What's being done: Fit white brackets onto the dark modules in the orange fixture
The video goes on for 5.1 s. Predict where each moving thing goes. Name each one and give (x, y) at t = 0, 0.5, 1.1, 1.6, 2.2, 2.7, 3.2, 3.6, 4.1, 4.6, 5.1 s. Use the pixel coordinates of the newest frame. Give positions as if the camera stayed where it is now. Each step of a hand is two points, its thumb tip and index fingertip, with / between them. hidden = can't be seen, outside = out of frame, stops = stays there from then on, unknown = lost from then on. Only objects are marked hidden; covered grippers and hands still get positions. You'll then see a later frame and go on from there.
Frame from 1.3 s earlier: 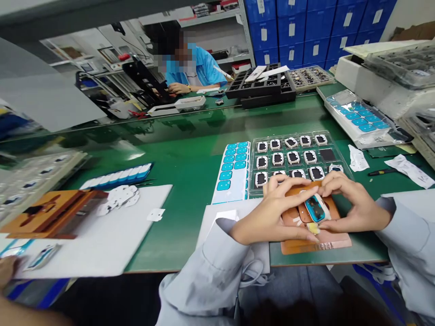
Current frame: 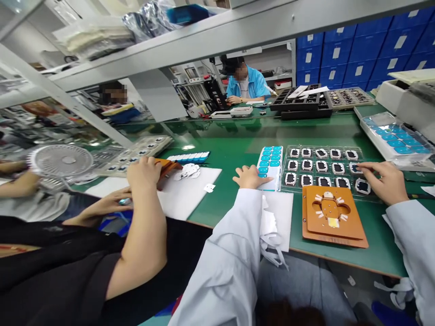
white watch-case bracket: (338, 168) (338, 168) (338, 168) (338, 168) (338, 168) (338, 168) (338, 168) (339, 167) (339, 193) (340, 200) (335, 204)
blue adhesive film: hidden hidden hidden (274, 167) (298, 185) (328, 207) (329, 204) (330, 204) stops
left hand: (271, 178)/(259, 175) (273, 180)/(257, 175) (272, 178)/(257, 172) (286, 167)/(282, 164) (324, 207)/(336, 214) (319, 209)/(339, 212) (321, 212)/(336, 210) (331, 231)/(335, 219) (329, 231)/(331, 213) (329, 231)/(332, 214) (330, 221)/(327, 204)
right hand: (363, 168)/(356, 168) (344, 171)/(339, 171) (348, 177)/(339, 174) (346, 173)/(338, 171) (343, 173)/(335, 171) (342, 175)/(334, 171) (342, 174)/(332, 173) (339, 172)/(334, 171) (351, 199)/(343, 191) (348, 213)/(340, 201) (342, 217)/(338, 204)

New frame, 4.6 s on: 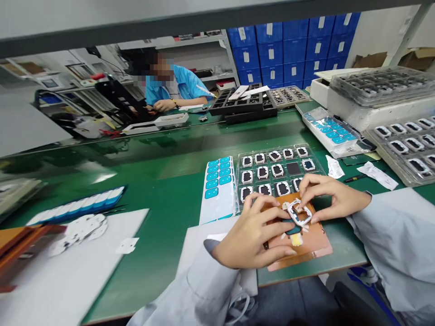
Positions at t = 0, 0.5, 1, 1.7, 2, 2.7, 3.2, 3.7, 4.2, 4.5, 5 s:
white watch-case bracket: (299, 212) (295, 218) (290, 221) (297, 218) (307, 186) (293, 169) stops
white sheet of blue adhesive films: (217, 188) (217, 188) (217, 188) (217, 188) (217, 188) (220, 186) (219, 183) (219, 181) (214, 184) (207, 185) (212, 178)
blue adhesive film: (292, 226) (292, 225) (291, 222) (295, 220) (306, 187) (294, 170) hidden hidden hidden hidden hidden
left hand: (296, 254)/(295, 231) (295, 241)/(288, 222) (295, 238)/(285, 211) (299, 249)/(298, 201) (225, 179)/(216, 175) (231, 187)/(218, 183) (226, 186)/(213, 180) (220, 187)/(214, 180) (216, 191)/(217, 170) (229, 183)/(218, 165) (279, 235)/(287, 217)
right hand: (309, 226)/(300, 212) (305, 232)/(298, 218) (298, 237)/(294, 223) (300, 231)/(296, 204) (313, 193)/(303, 179) (306, 174)/(300, 174) (303, 181)/(298, 181) (303, 183)/(300, 185) (304, 183)/(301, 186) (303, 184)/(301, 187) (304, 191)/(297, 192)

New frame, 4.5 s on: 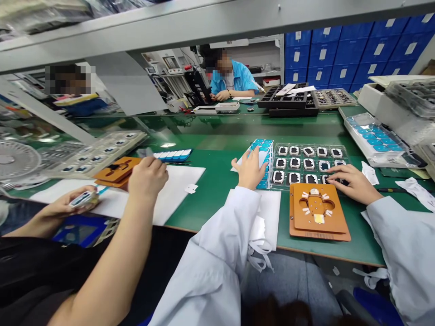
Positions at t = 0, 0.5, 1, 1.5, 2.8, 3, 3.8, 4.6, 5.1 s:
white watch-case bracket: (327, 179) (327, 179) (327, 179) (336, 174) (335, 198) (332, 197) (318, 199) (316, 201) (315, 203)
blue adhesive film: hidden (310, 191) (314, 204) stops
left hand: (266, 163)/(260, 147) (306, 206)/(312, 200) (312, 234)/(317, 214) (310, 225)/(315, 214) (315, 224)/(318, 211) (314, 227)/(319, 211) (319, 214)/(306, 199) (317, 222)/(313, 193) (317, 219)/(314, 197)
right hand: (331, 180)/(328, 183) (331, 187)/(322, 187) (331, 187)/(323, 186) (338, 172)/(328, 170) (338, 212)/(341, 206) (336, 211)/(339, 205) (324, 209)/(321, 199) (321, 211)/(317, 201) (321, 213)/(322, 205)

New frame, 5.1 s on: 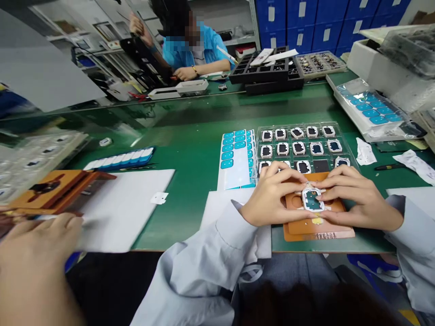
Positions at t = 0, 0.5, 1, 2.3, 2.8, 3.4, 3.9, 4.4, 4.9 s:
white watch-case bracket: (313, 199) (340, 174) (334, 158) (323, 167) stops
white sheet of blue adhesive films: (235, 159) (235, 159) (235, 156) (245, 145) (245, 147) (245, 147) (242, 152) stops
blue adhesive film: (313, 200) (338, 173) (332, 158) hidden hidden hidden hidden hidden hidden
blue adhesive film: hidden hidden hidden hidden hidden hidden (286, 152) (312, 196) (307, 189)
left hand: (317, 218)/(311, 191) (280, 169)/(280, 148) (242, 164)/(233, 156) (243, 155)/(234, 150) (245, 161)/(231, 145) (248, 164)/(228, 138) (277, 175)/(279, 150) (307, 217)/(312, 189) (307, 207)/(310, 184)
right hand: (321, 210)/(321, 201) (347, 181)/(337, 163) (334, 165)/(337, 156) (330, 163)/(326, 159) (330, 163)/(325, 154) (329, 163)/(324, 154) (328, 164)/(324, 155) (328, 164)/(323, 157) (346, 130)/(340, 131)

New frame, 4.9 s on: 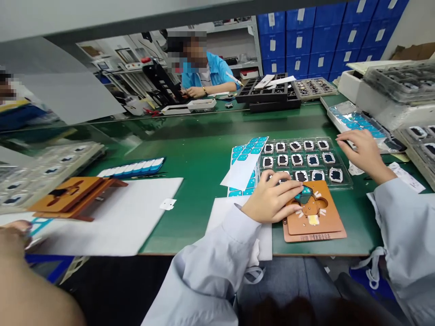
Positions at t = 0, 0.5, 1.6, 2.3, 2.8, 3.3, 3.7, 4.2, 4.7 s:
white watch-case bracket: (323, 144) (323, 144) (331, 143) (335, 139) (319, 178) (319, 189) (316, 188) (324, 172) (319, 189)
blue adhesive film: (304, 195) (306, 196) (306, 197) (308, 203) (310, 199) (311, 204) stops
left hand: (303, 210)/(306, 190) (307, 220)/(307, 197) (305, 218)/(310, 188) (305, 219)/(311, 198) (308, 234)/(310, 209) (310, 243)/(314, 211) stops
right hand: (336, 144)/(332, 145) (327, 155)/(323, 149) (326, 154)/(324, 149) (332, 148)/(326, 148) (321, 189)/(325, 181) (320, 202)/(313, 195) (317, 196)/(312, 193) (329, 172)/(320, 168) (325, 197)/(325, 199)

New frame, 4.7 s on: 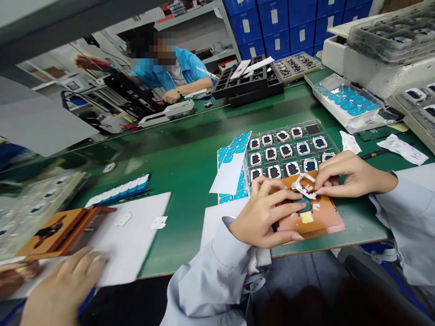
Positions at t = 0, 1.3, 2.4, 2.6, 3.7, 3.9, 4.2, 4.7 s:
white watch-case bracket: (306, 187) (300, 198) (315, 158) (322, 139) (313, 127) stops
white sheet of blue adhesive films: (231, 164) (231, 164) (234, 156) (235, 156) (253, 153) (256, 154) (266, 157) (268, 159)
blue adhesive film: (302, 204) (300, 200) (314, 157) hidden hidden hidden hidden hidden
left hand: (304, 242)/(306, 208) (302, 217)/(294, 188) (235, 162)/(222, 158) (240, 165)/(225, 161) (241, 163)/(236, 152) (242, 164)/(241, 154) (247, 165)/(248, 154) (255, 164)/(256, 155)
right hand: (316, 191)/(317, 193) (306, 211)/(307, 203) (322, 158)/(312, 148) (316, 146)/(317, 133) (320, 139)/(314, 133) (319, 139)/(313, 133) (318, 137)/(310, 134) (300, 173)/(289, 169)

